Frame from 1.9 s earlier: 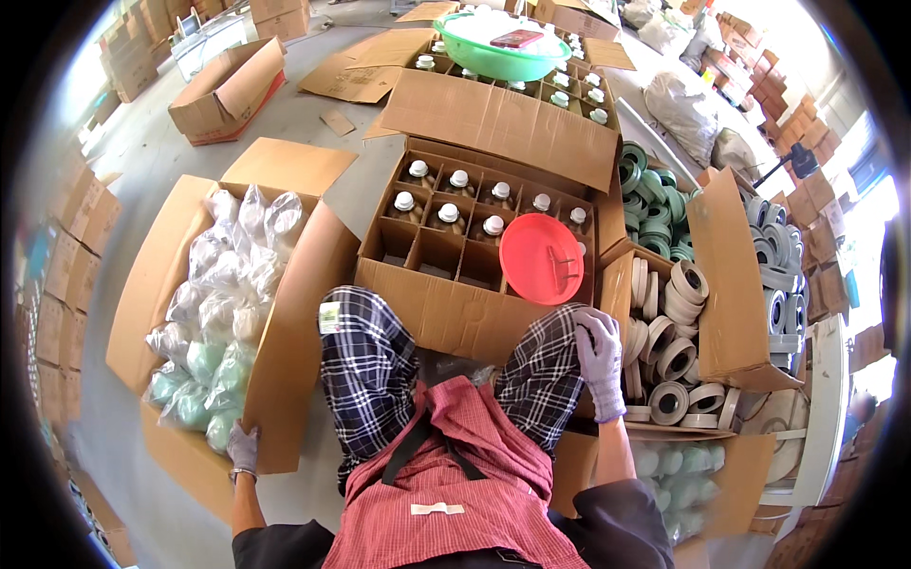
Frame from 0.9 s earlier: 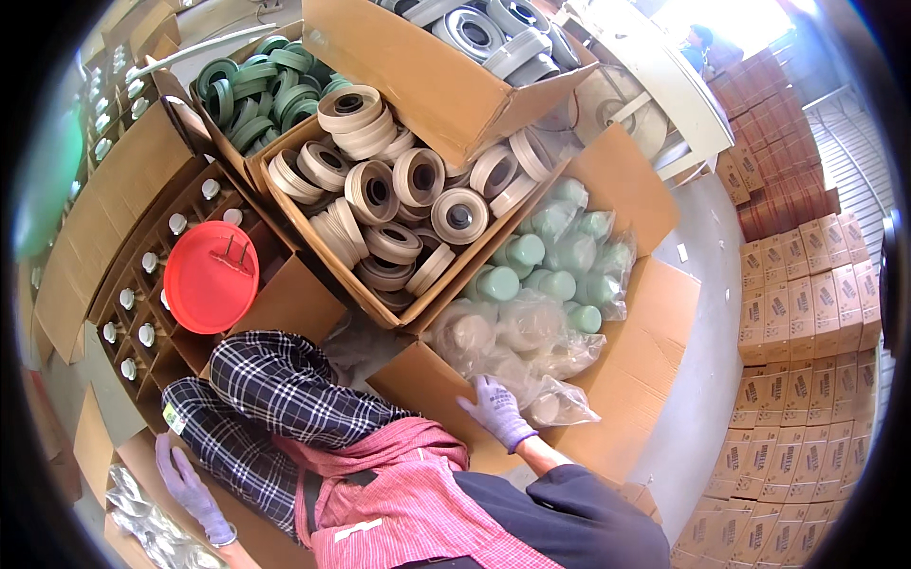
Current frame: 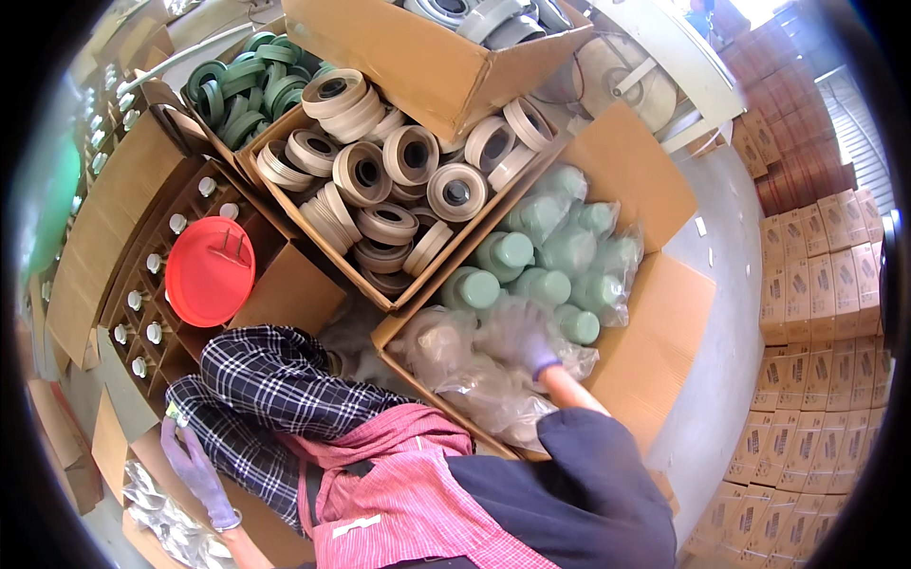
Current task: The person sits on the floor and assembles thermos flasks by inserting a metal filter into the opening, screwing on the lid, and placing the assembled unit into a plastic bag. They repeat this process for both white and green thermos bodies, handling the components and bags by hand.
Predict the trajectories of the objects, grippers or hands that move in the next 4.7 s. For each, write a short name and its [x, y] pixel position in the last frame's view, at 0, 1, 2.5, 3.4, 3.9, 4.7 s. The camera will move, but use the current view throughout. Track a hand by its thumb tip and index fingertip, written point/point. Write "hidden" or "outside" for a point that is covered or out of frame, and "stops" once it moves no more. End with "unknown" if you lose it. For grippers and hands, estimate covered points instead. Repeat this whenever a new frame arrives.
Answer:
mint green thermos body with handle: [463, 292] [338, 267] [227, 447] [225, 455] [240, 464] [248, 513]
mint green thermos cup cap: [480, 289] [457, 191] [191, 345] stops
silver glass thermos liner: [228, 213] [228, 213] [228, 213] [171, 234] [123, 419] [253, 480]
red plastic basin: [209, 270] [209, 270] [179, 333] [172, 341] stops
left hand: [183, 433]/[170, 422] [243, 355]/[253, 320] [228, 476]/[218, 447] [131, 387]/[138, 363] [102, 455]/[75, 401] [269, 517]/[241, 502]
right hand: [495, 322]/[504, 306] [455, 311]/[450, 279] [243, 292]/[247, 285] [208, 196]/[209, 169] [212, 365]/[203, 355] [260, 529]/[181, 509]

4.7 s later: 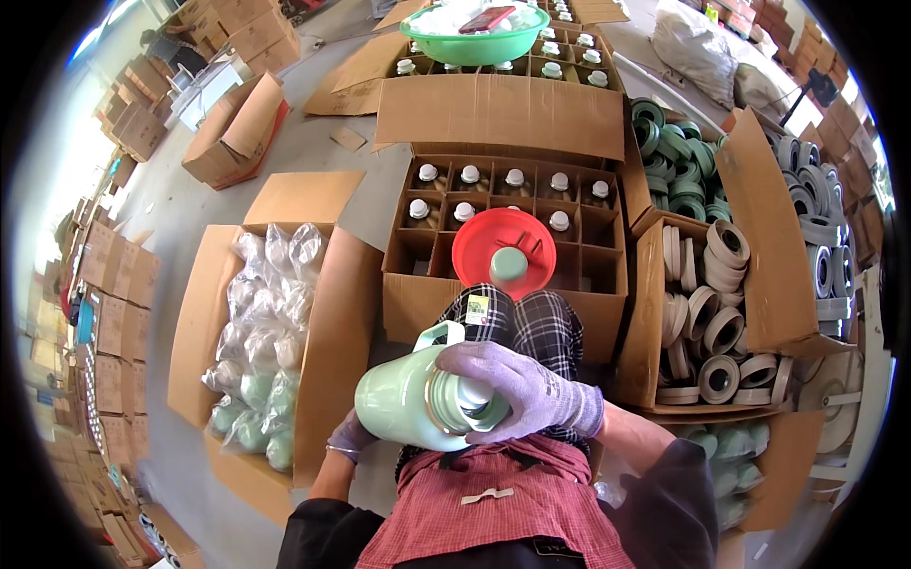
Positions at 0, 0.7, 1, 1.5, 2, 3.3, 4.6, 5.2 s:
mint green thermos body with handle: [416, 398] [414, 372] [477, 363] [502, 380] [496, 352] [490, 396] stops
silver glass thermos liner: [470, 394] [500, 378] [468, 328] [511, 348] hidden [493, 357] stops
mint green threaded base ring: hidden hidden hidden hidden hidden [513, 241] [519, 242] [531, 237]
left hand: [396, 408]/[388, 373] [385, 360]/[392, 339] [476, 337]/[447, 319] [527, 362]/[480, 348] [527, 364]/[498, 339] [503, 306]/[488, 226] [502, 266]/[498, 201] [536, 284]/[497, 188]
right hand: [471, 439]/[448, 356] [471, 421]/[498, 335] [535, 422]/[540, 393] [676, 231]/[686, 222] [655, 197]/[653, 186] [511, 253]/[503, 225] [577, 237]/[543, 182] [615, 335]/[558, 205]

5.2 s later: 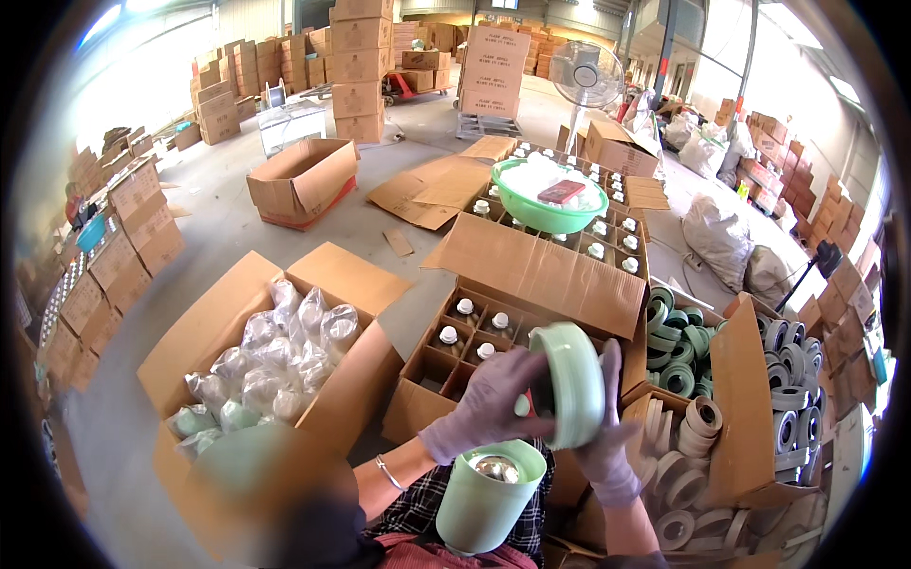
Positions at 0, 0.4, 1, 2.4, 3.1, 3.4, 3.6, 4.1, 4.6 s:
mint green thermos body with handle: [487, 499] [487, 499] [487, 499] [487, 499] [487, 499] [494, 498] [479, 488] [468, 512] [493, 464]
mint green threaded base ring: [568, 385] [558, 414] [566, 447] [555, 354] [505, 447] [506, 453] [496, 444] hidden hidden
left hand: [560, 418]/[553, 346] [554, 412]/[573, 387] [567, 448]/[593, 421] [540, 405]/[537, 349] [471, 486]/[503, 447] [496, 486]/[509, 449] [488, 432]/[492, 415] [480, 499]/[487, 499] [518, 483]/[534, 468]
right hand: [614, 452]/[588, 368] [543, 492]/[572, 405] [529, 500]/[537, 496] [542, 389]/[561, 352] [543, 439]/[526, 428] [527, 445]/[516, 432] [521, 482]/[515, 453] [575, 470]/[569, 451] [526, 454]/[521, 429]

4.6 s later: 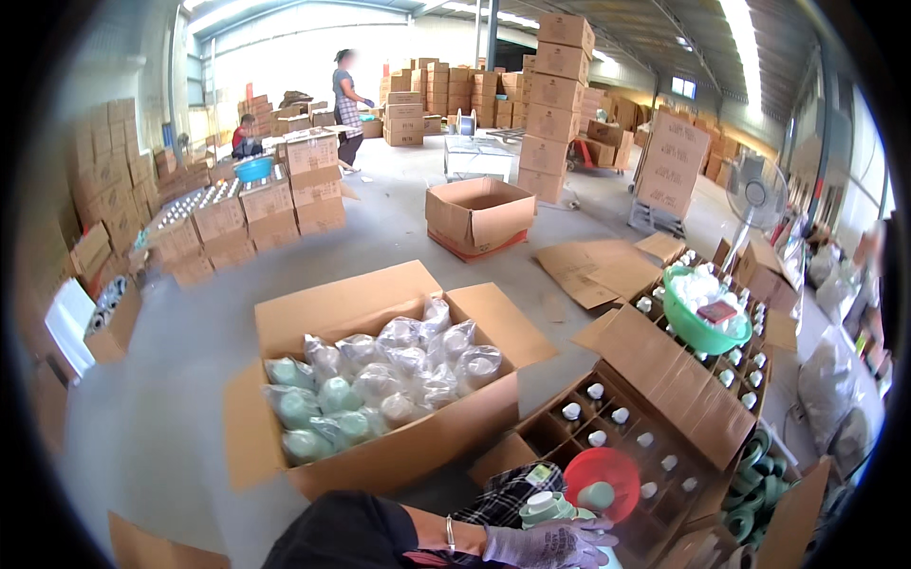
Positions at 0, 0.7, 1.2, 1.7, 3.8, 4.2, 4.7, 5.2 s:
mint green thermos body with handle: [567, 535] [590, 562] [576, 553] [522, 494] [472, 479] [486, 504] [494, 501] [489, 497]
mint green threaded base ring: hidden outside outside [571, 497] [500, 468] [532, 509] [540, 520] [531, 511]
red-handled pronged wrench: [626, 489] [626, 489] [626, 489] [626, 489] [604, 486] [626, 479] [570, 547] [628, 522]
left hand: [574, 559]/[594, 552] [567, 542]/[590, 533] [561, 518]/[577, 519] [481, 436]/[488, 438] [428, 425]/[444, 430] [479, 456]/[478, 470] [506, 460]/[505, 471] [479, 450]/[482, 457]
right hand: [600, 536]/[605, 514] [663, 564]/[643, 548] [650, 549]/[627, 537] [632, 494]/[638, 478] [609, 488]/[617, 486] [631, 482]/[622, 482] [586, 539]/[592, 528] [609, 529]/[611, 516]

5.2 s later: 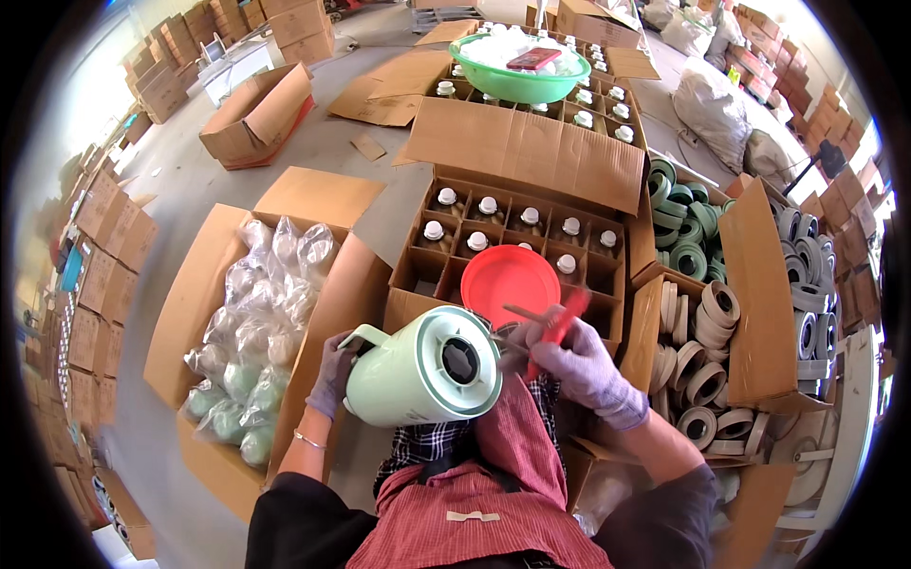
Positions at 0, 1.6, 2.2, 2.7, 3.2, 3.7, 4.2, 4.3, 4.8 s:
mint green thermos body with handle: [413, 370] [416, 368] [409, 364] [415, 362] [497, 422] stops
mint green thermos cup cap: hidden hidden hidden [374, 252] [509, 329] [529, 343] stops
red-handled pronged wrench: [552, 333] [512, 360] [501, 384] [551, 303] [540, 301] stops
clear plastic bag: hidden hidden hidden hidden hidden hidden [687, 550] [678, 554] [686, 532]
left hand: [364, 337]/[373, 340] [361, 334]/[372, 333] [355, 324]/[364, 320] [391, 294]/[391, 287] [493, 415]/[487, 386] [444, 361]/[425, 302] [470, 303]/[466, 255] [472, 307]/[479, 269] [470, 299]/[479, 274]
right hand: [532, 357]/[526, 339] [497, 355]/[497, 373] [502, 375]/[494, 367] [546, 305]/[548, 306] [624, 297]/[624, 292] [704, 481]/[704, 480] [677, 532]/[688, 539] [671, 529]/[681, 540] [681, 510]/[681, 510]

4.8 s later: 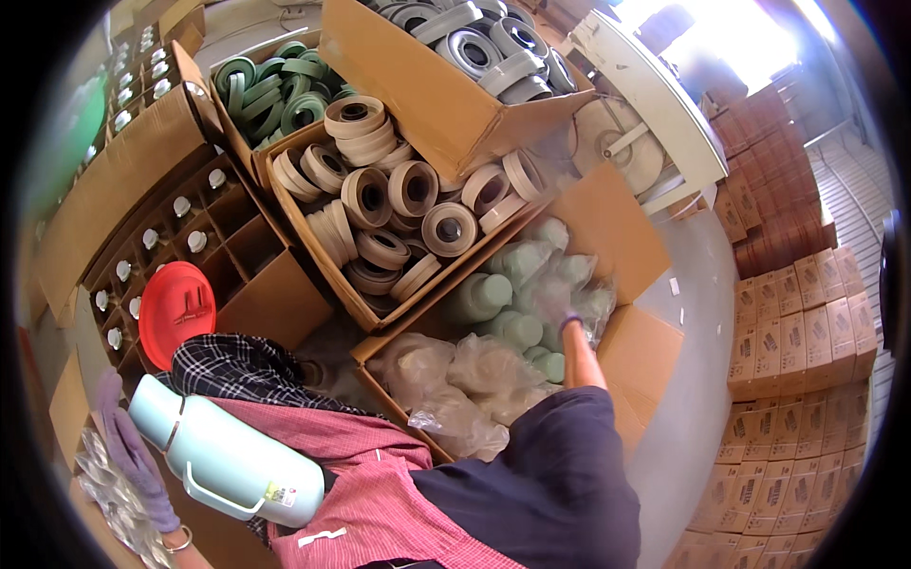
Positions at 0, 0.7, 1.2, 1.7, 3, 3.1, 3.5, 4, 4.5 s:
mint green thermos body with handle: [243, 465] [243, 465] [243, 465] [243, 465] [487, 305] [497, 296] [459, 341] [444, 328] [444, 328]
mint green thermos cup cap: [155, 411] [155, 411] [155, 411] [155, 411] [534, 273] [535, 274] [469, 327] [453, 316] [453, 316]
clear plastic bag: [552, 292] [276, 185] [131, 221] [143, 351] [518, 283] [518, 282] [467, 337] [451, 317] [451, 317]
left hand: [112, 426]/[103, 397] [176, 338]/[164, 299] [147, 262]/[154, 260] [121, 373]/[127, 354] [350, 470]/[360, 442] [340, 460]/[348, 433] [324, 435]/[336, 418] [305, 423]/[322, 415] [304, 414]/[325, 409]
right hand: [523, 284]/[526, 282] [280, 52]/[232, 62] [86, 194]/[105, 131] [203, 294]/[199, 283] [492, 338]/[504, 326] [490, 327]/[502, 320] [440, 374]/[454, 362] [450, 344]/[453, 337] [496, 299]/[501, 294]

